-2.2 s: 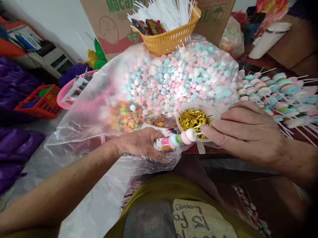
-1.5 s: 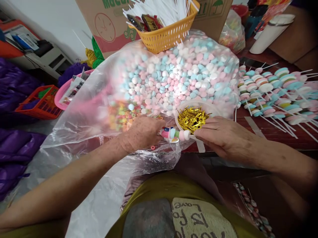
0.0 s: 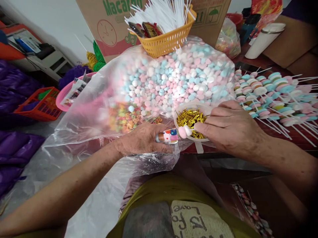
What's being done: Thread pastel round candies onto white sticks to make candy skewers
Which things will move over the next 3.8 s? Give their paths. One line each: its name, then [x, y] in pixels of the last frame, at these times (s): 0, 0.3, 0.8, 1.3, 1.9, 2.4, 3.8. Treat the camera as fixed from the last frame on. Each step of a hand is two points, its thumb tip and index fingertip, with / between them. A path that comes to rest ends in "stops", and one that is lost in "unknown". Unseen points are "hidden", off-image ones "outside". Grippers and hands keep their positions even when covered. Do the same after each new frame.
pastel candy skewer: [175, 134] [174, 141] [170, 143] [159, 148] [157, 161] [160, 155] [167, 135]
clear printed candy wrapper: [166, 137] [165, 142] [168, 144] [157, 150] [156, 163] [159, 157] [168, 136]
left hand: [173, 153]/[174, 141] [167, 162]/[171, 154] [179, 163]/[169, 153] [177, 144]/[179, 120] [166, 147]/[165, 153] [168, 150]/[170, 160] [170, 133]/[171, 136]
right hand: [201, 127]/[200, 133] [205, 137]/[194, 143] [178, 146]/[182, 148] [177, 133]/[182, 141] [172, 130]/[173, 136] [163, 143]/[165, 149] [195, 110]/[193, 115]

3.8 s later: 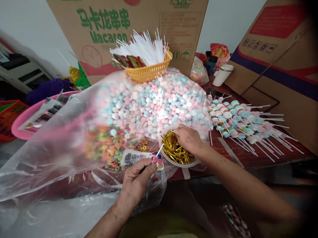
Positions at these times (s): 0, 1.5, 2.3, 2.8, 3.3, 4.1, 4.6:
pastel candy skewer: [152, 165] [152, 170] [111, 185] [94, 210] outside [140, 192] [141, 198]
clear printed candy wrapper: [153, 165] [152, 172] [111, 188] [94, 214] outside [139, 196] [140, 202]
gold twist tie: hidden hidden hidden hidden hidden [148, 173] [149, 187]
left hand: [155, 163]/[156, 166] [159, 152]/[159, 150] [117, 171]/[117, 172] [99, 192]/[100, 188] [78, 216]/[80, 213] [146, 172]/[150, 178] [148, 192]/[154, 175]
right hand: [179, 132]/[178, 137] [178, 147]/[171, 138] [157, 207]/[156, 202] unknown

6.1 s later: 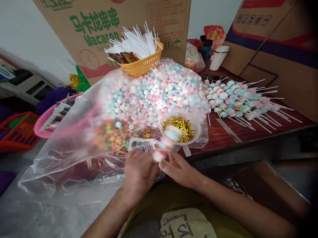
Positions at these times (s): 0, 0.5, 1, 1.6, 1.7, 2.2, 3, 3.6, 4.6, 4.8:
pastel candy skewer with white ends: hidden hidden hidden hidden hidden hidden hidden [214, 101] [186, 131] [180, 136]
clear printed candy wrapper: hidden [152, 146] [151, 141] [172, 136] [174, 136] [179, 132] [176, 121] [157, 121] [173, 133] [171, 139]
left hand: [163, 165]/[161, 165] [151, 140]/[151, 142] [156, 148]/[156, 149] [172, 140]/[172, 134] [174, 138]/[174, 139] [177, 134]/[173, 137] [170, 123]/[171, 126] [148, 127]/[153, 126] [165, 138]/[166, 130] [176, 152]/[169, 141]
right hand: [157, 162]/[155, 160] [228, 172]/[227, 169] [161, 139]/[156, 142] [179, 134]/[184, 138] [183, 130]/[188, 137] [189, 122]/[195, 131] [195, 100]/[200, 114] [233, 103]/[227, 103] [221, 124]/[207, 128] [209, 128]/[200, 133]

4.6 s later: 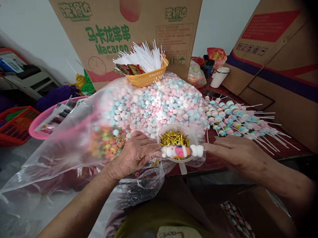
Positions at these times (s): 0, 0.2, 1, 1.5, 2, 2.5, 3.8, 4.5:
pastel candy skewer with white ends: [183, 151] [177, 155] [158, 154] [157, 154] [155, 163] [163, 163] [149, 196] [173, 202]
clear printed candy wrapper: [170, 152] [167, 156] [154, 154] [152, 154] [150, 162] [161, 163] [146, 201] [173, 202]
left hand: [161, 157]/[163, 147] [170, 173]/[165, 159] [160, 158]/[153, 149] [158, 160]/[154, 148] [158, 178]/[161, 170] [169, 170]/[168, 159] [162, 199]/[162, 207] [167, 197]/[171, 193]
right hand: [219, 148]/[205, 150] [206, 150]/[197, 154] [188, 156]/[193, 164] [185, 156]/[188, 163] [190, 165]/[190, 173] [178, 160]/[179, 166] [163, 181]/[163, 188] [175, 186]/[180, 204]

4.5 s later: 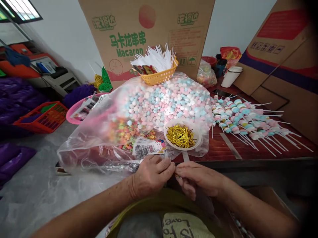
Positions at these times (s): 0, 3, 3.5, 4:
pastel candy skewer with white ends: [174, 173] hidden hidden [119, 152]
clear printed candy wrapper: [174, 173] hidden hidden [119, 153]
left hand: [169, 170]/[173, 168] [125, 155]/[132, 154] unknown

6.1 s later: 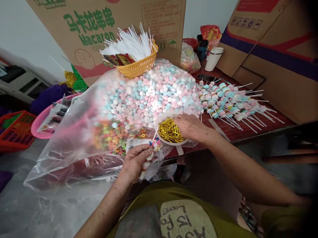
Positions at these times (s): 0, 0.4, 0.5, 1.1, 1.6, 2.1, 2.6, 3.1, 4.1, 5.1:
pastel candy skewer with white ends: [148, 157] [153, 153] [146, 154] [149, 154] [158, 147] [155, 150] [152, 154] [139, 131] [134, 139] hidden
clear printed candy wrapper: [148, 157] [153, 153] [146, 154] [149, 154] [158, 147] [155, 150] [152, 154] [139, 131] [134, 139] hidden
gold twist tie: hidden hidden hidden [177, 126] [162, 135] [157, 135] [157, 140] [147, 124] hidden hidden
left hand: [153, 149]/[151, 151] [156, 139]/[156, 140] [149, 140]/[150, 141] [154, 142]/[153, 145] [163, 136]/[162, 139] [161, 135]/[159, 142] [158, 142]/[157, 147] [134, 126]/[132, 123] unknown
right hand: [182, 125]/[178, 126] [169, 133]/[170, 137] [175, 126]/[174, 129] [177, 126]/[179, 131] [162, 136]/[160, 138] [161, 136]/[159, 140] [157, 143]/[155, 143] [148, 132]/[147, 139] [126, 153]/[136, 159] [206, 145]/[201, 143]

